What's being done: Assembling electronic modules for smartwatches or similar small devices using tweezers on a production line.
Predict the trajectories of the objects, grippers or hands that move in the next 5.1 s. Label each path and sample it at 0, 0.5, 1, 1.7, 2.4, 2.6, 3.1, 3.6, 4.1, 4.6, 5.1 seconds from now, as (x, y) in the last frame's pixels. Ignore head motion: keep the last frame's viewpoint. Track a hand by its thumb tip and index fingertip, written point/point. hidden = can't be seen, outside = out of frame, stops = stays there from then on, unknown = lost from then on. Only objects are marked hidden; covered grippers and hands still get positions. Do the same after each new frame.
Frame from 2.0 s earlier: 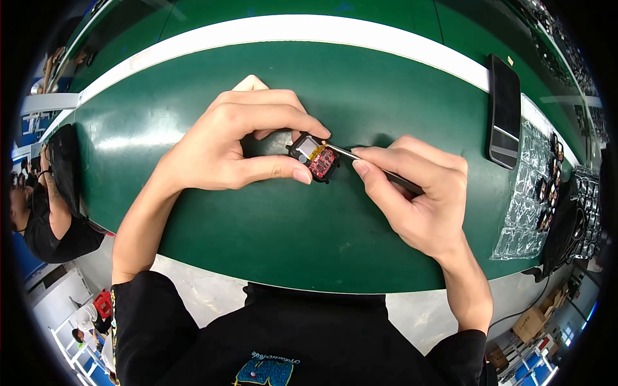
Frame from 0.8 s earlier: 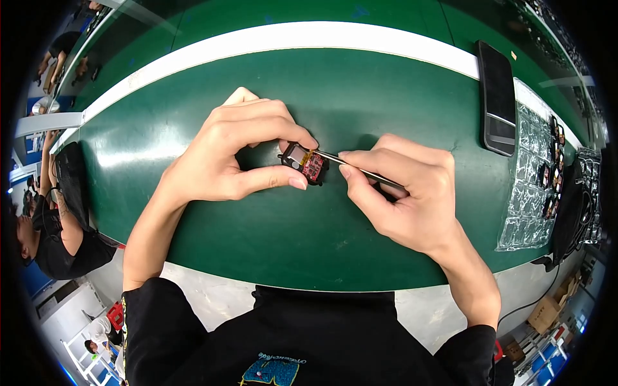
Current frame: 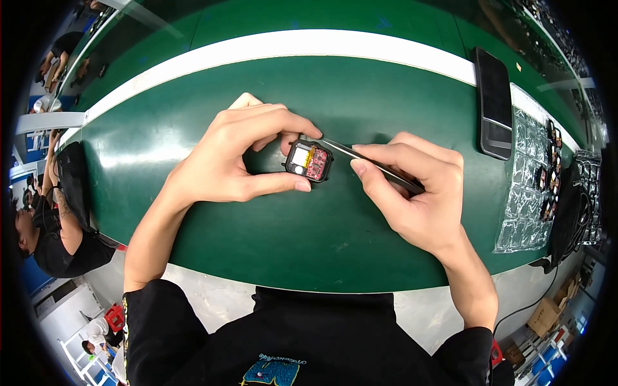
metal tweezers: (371, 163) (337, 153) (354, 159) (555, 233) (464, 177) (386, 128) (372, 138) (371, 171) (363, 170) (356, 169) (358, 175)
open black smartwatch module: (308, 161) (311, 159) (340, 173) (545, 231) stops
open black smartwatch module: (102, 69) (102, 69) (102, 69) (111, 62) (320, 150) (317, 159) (299, 172) (309, 169) (312, 165) (310, 164) (306, 171)
left hand: (297, 191)/(308, 141) (300, 190)/(320, 130) (291, 164)/(313, 126) (117, 56)/(113, 51) (304, 150)/(324, 115) (329, 172)/(340, 117) (290, 199)/(315, 150) (305, 196)/(317, 145) (302, 195)/(315, 143) (303, 190)/(310, 141) (292, 196)/(306, 143)
right hand: (361, 166)/(360, 155) (322, 184)/(329, 140) (344, 194)/(356, 159) (544, 230)/(550, 235) (462, 182)/(459, 149) (379, 132)/(365, 99) (363, 145)/(355, 124) (366, 171)/(362, 164) (354, 170)/(351, 165) (353, 173)/(346, 155) (351, 174)/(347, 161)

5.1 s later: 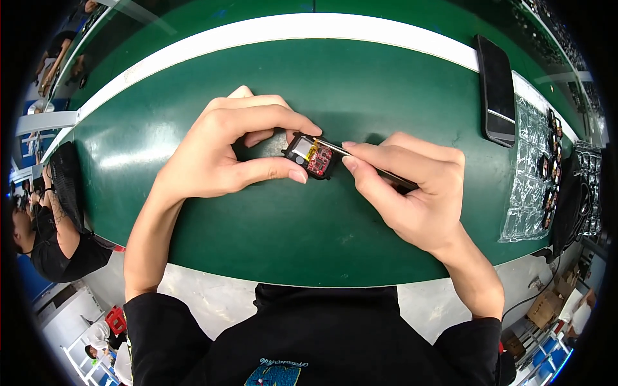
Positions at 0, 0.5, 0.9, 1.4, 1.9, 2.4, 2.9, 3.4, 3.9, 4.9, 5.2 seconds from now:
metal tweezers: (365, 162) (369, 167) (368, 168) (366, 169) (364, 170) (363, 174) (377, 156) (373, 167) (358, 166) (494, 222) (398, 215)
open black smartwatch module: (312, 156) (309, 161) (309, 164) (309, 164) (309, 163) (309, 165) (314, 158) (346, 167) (349, 164) (549, 221) (549, 221)
left hand: (295, 186)/(308, 130) (291, 193)/(307, 139) (295, 190)/(310, 144) (295, 192)/(309, 143) (295, 187)/(309, 146) (297, 189)/(310, 146) (316, 185)/(322, 143) (324, 187)/(335, 131) (289, 181)/(301, 132) (263, 151)/(266, 128) (232, 62)/(223, 45)
right hand: (357, 162)/(354, 148) (359, 166)/(353, 157) (357, 167)/(352, 159) (356, 168)/(352, 163) (353, 168)/(345, 156) (358, 176)/(353, 166) (366, 158)/(369, 144) (340, 174)/(344, 138) (340, 181)/(353, 135) (484, 211)/(503, 199) (394, 215)/(405, 199)

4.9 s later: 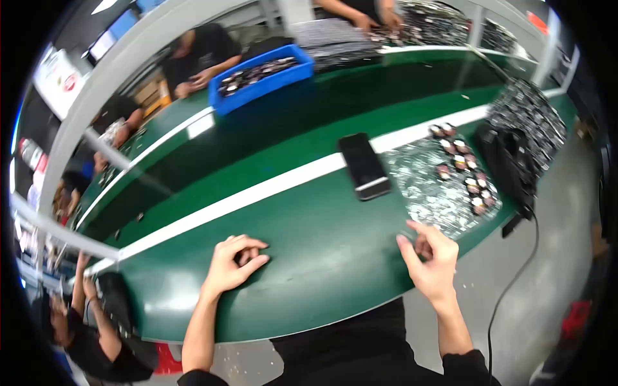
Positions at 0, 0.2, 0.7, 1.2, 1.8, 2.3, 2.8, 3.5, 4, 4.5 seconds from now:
metal tweezers: (418, 243) (343, 274) (349, 264) (356, 260) (290, 233) (294, 248) (292, 246) (284, 247) (290, 247) (292, 250)
open black smartwatch module: (140, 216) (140, 216) (145, 205) (254, 242) (257, 244) (264, 252) (264, 253) (263, 251) (262, 255) (263, 258)
left hand: (257, 264)/(255, 251) (229, 220)/(222, 210) (152, 203)/(140, 202) (273, 254)/(270, 219) (267, 258)/(262, 232) (271, 271)/(267, 243) (269, 272)/(266, 242) (269, 268)/(261, 245) (264, 274)/(260, 247) (264, 279)/(262, 250)
right hand: (405, 242)/(414, 224) (341, 276)/(341, 263) (336, 269)/(338, 257) (343, 264)/(345, 255) (291, 239)/(285, 233) (291, 248)/(287, 246) (290, 247)/(287, 245) (289, 251)/(281, 244) stops

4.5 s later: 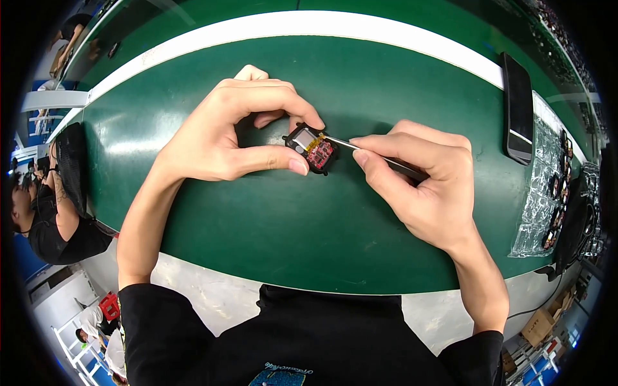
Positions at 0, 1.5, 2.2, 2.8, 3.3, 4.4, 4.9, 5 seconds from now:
metal tweezers: (375, 156) (386, 148) (364, 156) (376, 176) (488, 209) (567, 136) (402, 129) (384, 136)
open black smartwatch module: (312, 149) (320, 146) (337, 159) (359, 184) (495, 209) hidden (569, 148) (569, 148)
open black smartwatch module: (114, 48) (114, 48) (114, 48) (174, 18) (172, 41) (234, 95) (285, 115) (292, 119)
left hand: (294, 184)/(309, 128) (314, 176)/(329, 130) (295, 131)/(320, 87) (169, 20)/(162, 12) (164, 45)/(162, 28) (239, 124)/(239, 79) (280, 146)/(287, 95) (286, 154)/(294, 102)
right hand: (367, 158)/(357, 143) (374, 149)/(371, 133) (342, 181)/(354, 142) (356, 197)/(377, 167) (466, 218)/(497, 186) (562, 126)/(561, 128) (393, 135)/(387, 122) (376, 139)/(370, 128)

